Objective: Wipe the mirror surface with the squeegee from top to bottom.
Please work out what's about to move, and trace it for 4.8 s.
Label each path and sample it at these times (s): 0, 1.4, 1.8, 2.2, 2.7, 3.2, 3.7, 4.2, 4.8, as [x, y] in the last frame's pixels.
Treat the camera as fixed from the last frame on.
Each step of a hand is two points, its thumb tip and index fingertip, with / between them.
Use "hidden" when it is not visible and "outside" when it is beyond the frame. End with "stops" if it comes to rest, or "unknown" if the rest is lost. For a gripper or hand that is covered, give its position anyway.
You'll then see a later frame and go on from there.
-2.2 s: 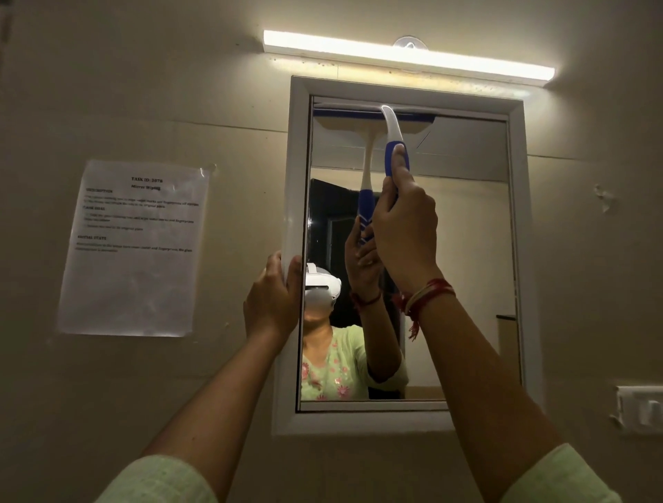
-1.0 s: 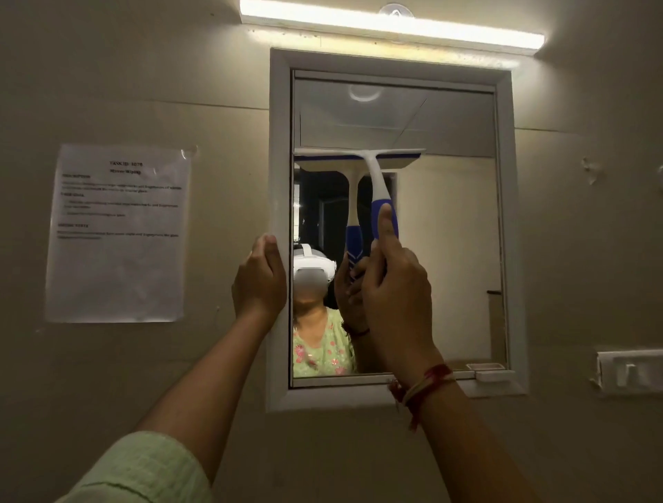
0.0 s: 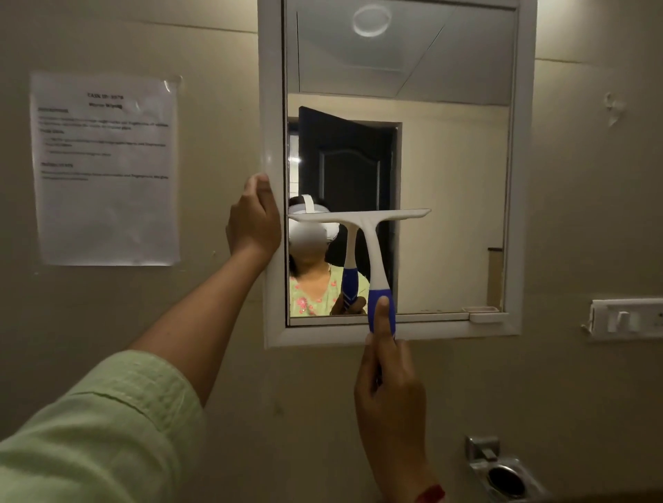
white and blue squeegee: [379, 286] [375, 405] [453, 277] [445, 107] [435, 49] [439, 67] [440, 123] [439, 195] [431, 286]
right hand: [357, 350]/[382, 298] [354, 470]/[374, 417] [436, 330]/[457, 294] [430, 158]/[458, 117] [420, 96]/[447, 54] [425, 115]/[455, 68] [422, 171]/[454, 127] [421, 245]/[450, 203] [408, 337]/[434, 297]

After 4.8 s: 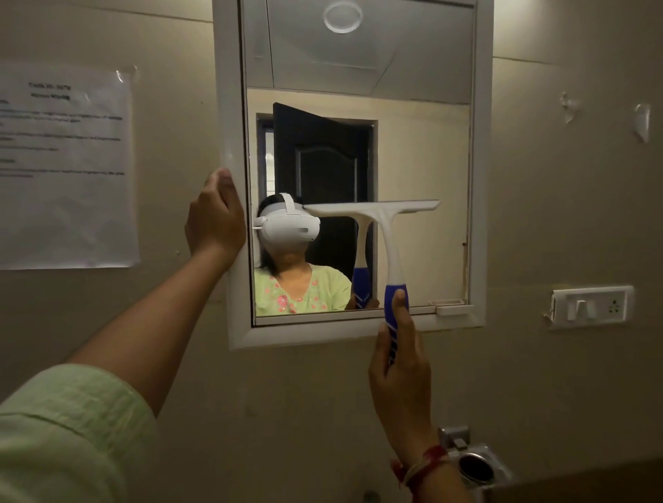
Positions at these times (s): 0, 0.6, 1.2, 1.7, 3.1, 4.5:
white and blue squeegee: [395, 281] [392, 359] [392, 400] [439, 232] [446, 80] [446, 265]
left hand: [221, 171]/[227, 178] [221, 170]/[230, 186] [221, 169]/[228, 181] [222, 170]/[227, 181] [231, 171]/[225, 161] [237, 173]/[220, 164]
right hand: [374, 332]/[397, 292] [368, 411]/[395, 369] [365, 451]/[393, 409] [418, 278]/[448, 245] [433, 124]/[451, 90] [432, 309]/[452, 276]

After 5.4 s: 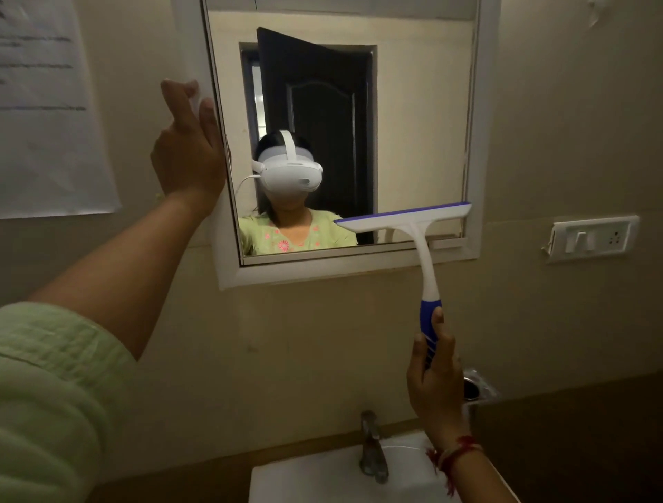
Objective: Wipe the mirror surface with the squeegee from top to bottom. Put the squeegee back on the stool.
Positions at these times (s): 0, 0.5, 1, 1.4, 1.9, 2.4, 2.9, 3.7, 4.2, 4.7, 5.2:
white and blue squeegee: [430, 296] [428, 322] [427, 323] [425, 286] [402, 261] [393, 213] [349, 142] [321, 166] [381, 167] [389, 312] outside
left hand: [206, 98]/[179, 86] [209, 96]/[181, 88] [207, 96]/[182, 86] [202, 97]/[181, 82] [199, 97]/[171, 73] [199, 100]/[183, 68] [198, 99]/[179, 67] [196, 100]/[179, 66] [194, 99]/[179, 67] [145, 272]/[122, 249] outside
right hand: [412, 339]/[429, 308] [408, 366]/[425, 333] [408, 367]/[429, 333] [405, 329]/[431, 294] [392, 314]/[409, 277] [366, 276]/[398, 232] [334, 207]/[350, 186] [307, 235]/[332, 202] [365, 250]/[384, 202] [434, 449]/[413, 371] outside

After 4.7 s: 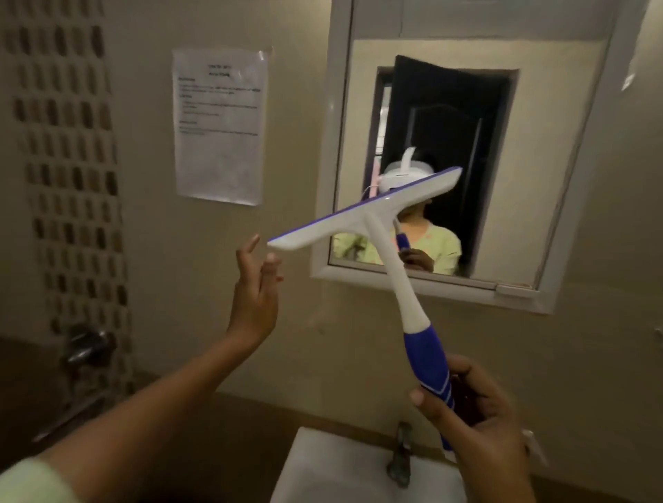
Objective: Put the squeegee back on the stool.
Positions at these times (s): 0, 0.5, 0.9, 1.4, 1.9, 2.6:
white and blue squeegee: [415, 324] [218, 429] [134, 498] outside outside outside
left hand: [272, 253]/[263, 236] [22, 494]/[16, 477] outside outside outside outside
right hand: [409, 410]/[417, 366] [229, 494]/[234, 470] outside outside outside outside

